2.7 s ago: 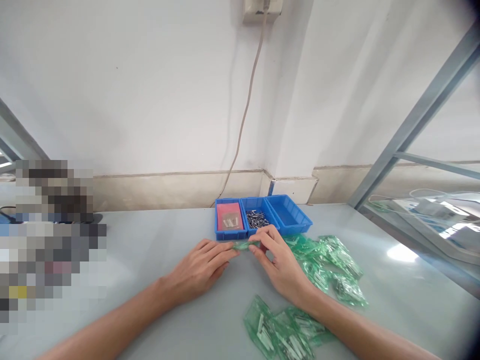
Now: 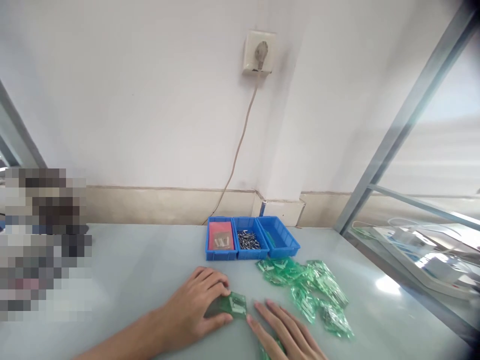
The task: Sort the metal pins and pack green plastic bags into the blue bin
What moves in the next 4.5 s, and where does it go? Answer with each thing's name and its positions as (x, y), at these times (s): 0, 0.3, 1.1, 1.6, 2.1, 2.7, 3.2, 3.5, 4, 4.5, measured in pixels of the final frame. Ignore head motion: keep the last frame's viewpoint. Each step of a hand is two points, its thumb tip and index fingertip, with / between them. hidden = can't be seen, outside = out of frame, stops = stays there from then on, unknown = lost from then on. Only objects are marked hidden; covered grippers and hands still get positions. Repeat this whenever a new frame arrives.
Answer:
small green plastic bag of parts: (233, 304) (231, 294) (243, 270) (241, 274) (243, 271) (242, 271) (244, 267) stops
small green plastic bag of parts: (271, 349) (255, 314) (267, 313) stops
left hand: (231, 318)/(229, 301) (227, 299)/(227, 296) (239, 273)/(232, 280) (237, 278)/(235, 284) (237, 277)/(241, 276) (239, 280)/(243, 271) (236, 273)/(241, 257) (236, 275)/(246, 263) (238, 279)/(247, 258) (234, 273)/(242, 258)
right hand: outside/(245, 312) (251, 326)/(240, 292) (246, 275)/(240, 267) (249, 277)/(241, 275) (253, 274)/(250, 279) (252, 270)/(251, 276) (251, 267)/(250, 274) (251, 265)/(257, 277) (256, 260)/(254, 268) (257, 272)/(252, 262)

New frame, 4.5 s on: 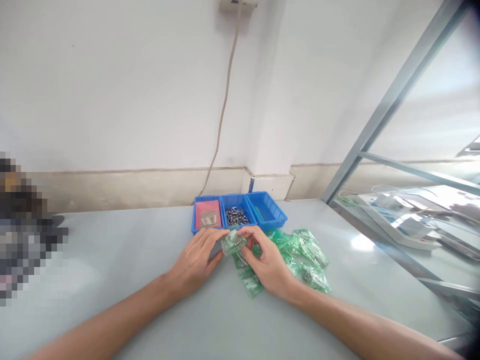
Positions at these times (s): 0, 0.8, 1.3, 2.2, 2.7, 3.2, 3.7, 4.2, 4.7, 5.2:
small green plastic bag of parts: (233, 243) (233, 245) (235, 245) (240, 247) (239, 243) (269, 207) (263, 214) (261, 214) stops
small green plastic bag of parts: (242, 263) (242, 263) (242, 263) (242, 263) (242, 263) (242, 263) (242, 263) (238, 259) (227, 259) (227, 252)
left hand: (222, 249)/(230, 235) (225, 254)/(228, 235) (219, 251)/(232, 235) (228, 263)/(231, 262) (222, 254)/(234, 246) (226, 258)/(236, 245) (229, 261)/(237, 252) (234, 271)/(241, 262) (232, 264)/(231, 255) (223, 249)/(224, 251)
right hand: (245, 246)/(239, 237) (238, 247)/(249, 257) (239, 245)/(240, 246) (244, 238)/(246, 240) (241, 245)/(240, 244) (274, 209)/(271, 205) (265, 213)/(261, 216) (257, 221)/(253, 217) (241, 246)/(238, 251) (237, 255)/(238, 253)

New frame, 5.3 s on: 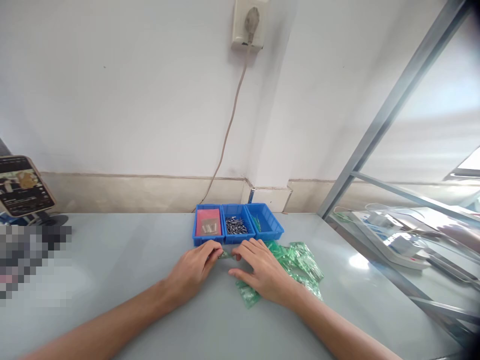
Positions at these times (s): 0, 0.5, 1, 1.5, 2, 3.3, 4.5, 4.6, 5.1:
left hand: (219, 254)/(221, 256) (220, 255)/(216, 263) (220, 252)/(214, 261) (219, 252)/(212, 263) (222, 257)/(222, 259) (224, 262)/(225, 264) (223, 258)/(223, 261) stops
right hand: (232, 268)/(235, 262) (234, 259)/(236, 259) (236, 251)/(238, 259) (237, 250)/(239, 258) (232, 258)/(232, 257) (232, 263)/(234, 261) (234, 262)/(234, 260) (235, 260)/(235, 263) (237, 254)/(240, 250)

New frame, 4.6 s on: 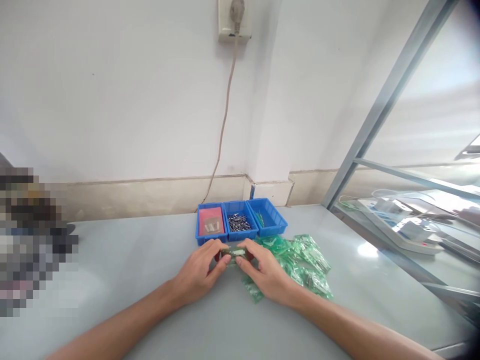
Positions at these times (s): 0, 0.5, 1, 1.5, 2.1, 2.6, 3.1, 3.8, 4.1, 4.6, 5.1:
small green plastic bag of parts: (235, 253) (235, 250) (230, 252) (232, 249) (233, 253) (234, 248) (232, 251) (231, 250) (233, 250) (231, 253) (253, 225)
left hand: (227, 257)/(228, 258) (224, 252)/(225, 258) (221, 248)/(220, 254) (226, 254)/(223, 260) (224, 251)/(227, 256) (223, 256)/(230, 246) (223, 253)/(224, 259) (218, 251)/(227, 238) (223, 257)/(230, 243) (225, 256)/(227, 259) (224, 256)/(228, 250)
right hand: (239, 257)/(239, 260) (240, 251)/(242, 246) (238, 254)/(238, 254) (238, 254)/(239, 259) (238, 252)/(238, 248) (243, 246)/(244, 244) (240, 252)/(236, 249) (246, 248)/(237, 250) (248, 250)/(237, 245) (239, 255)/(238, 256) (263, 228)/(260, 226)

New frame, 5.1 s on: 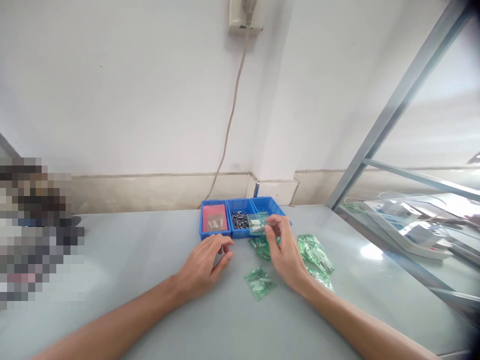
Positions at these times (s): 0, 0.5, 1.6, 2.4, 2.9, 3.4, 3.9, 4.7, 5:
small green plastic bag of parts: (258, 223) (274, 204) (267, 219) stops
small green plastic bag of parts: (259, 283) (259, 283) (259, 283) (258, 283) (254, 283) (243, 280) (234, 258) (235, 255) (234, 249)
left hand: (229, 253)/(232, 247) (230, 257)/(235, 251) (232, 261)/(238, 257) (244, 289)/(252, 275) (246, 298)/(246, 278) (246, 301)/(235, 280) (239, 267)/(233, 261) (233, 256)/(232, 256) (230, 249)/(229, 253)
right hand: (268, 227)/(265, 224) (266, 223)/(271, 207) (258, 230)/(267, 216) (255, 236)/(254, 232) (251, 249)/(253, 255) (250, 249)/(252, 255) (248, 252)/(244, 251) (247, 250)/(244, 255) (247, 252)/(234, 244)

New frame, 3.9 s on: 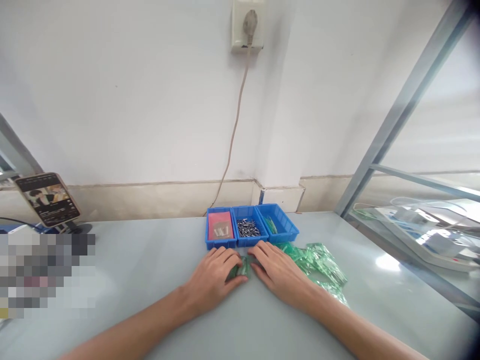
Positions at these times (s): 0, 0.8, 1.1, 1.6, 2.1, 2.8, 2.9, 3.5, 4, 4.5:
left hand: (246, 278)/(240, 271) (240, 265)/(239, 266) (237, 258)/(236, 262) (235, 257)/(235, 260) (236, 258)/(234, 263) (236, 259)/(234, 265) (236, 259)/(233, 265) (236, 258)/(234, 263) (236, 259)/(235, 261) (237, 262)/(239, 262)
right hand: (255, 261)/(251, 260) (254, 259)/(251, 264) (254, 261)/(241, 252) (257, 257)/(246, 250) (254, 260)/(243, 250) (252, 266)/(240, 253) (253, 264)/(241, 253) (253, 264)/(240, 253) (253, 261)/(245, 256) (253, 262)/(250, 263)

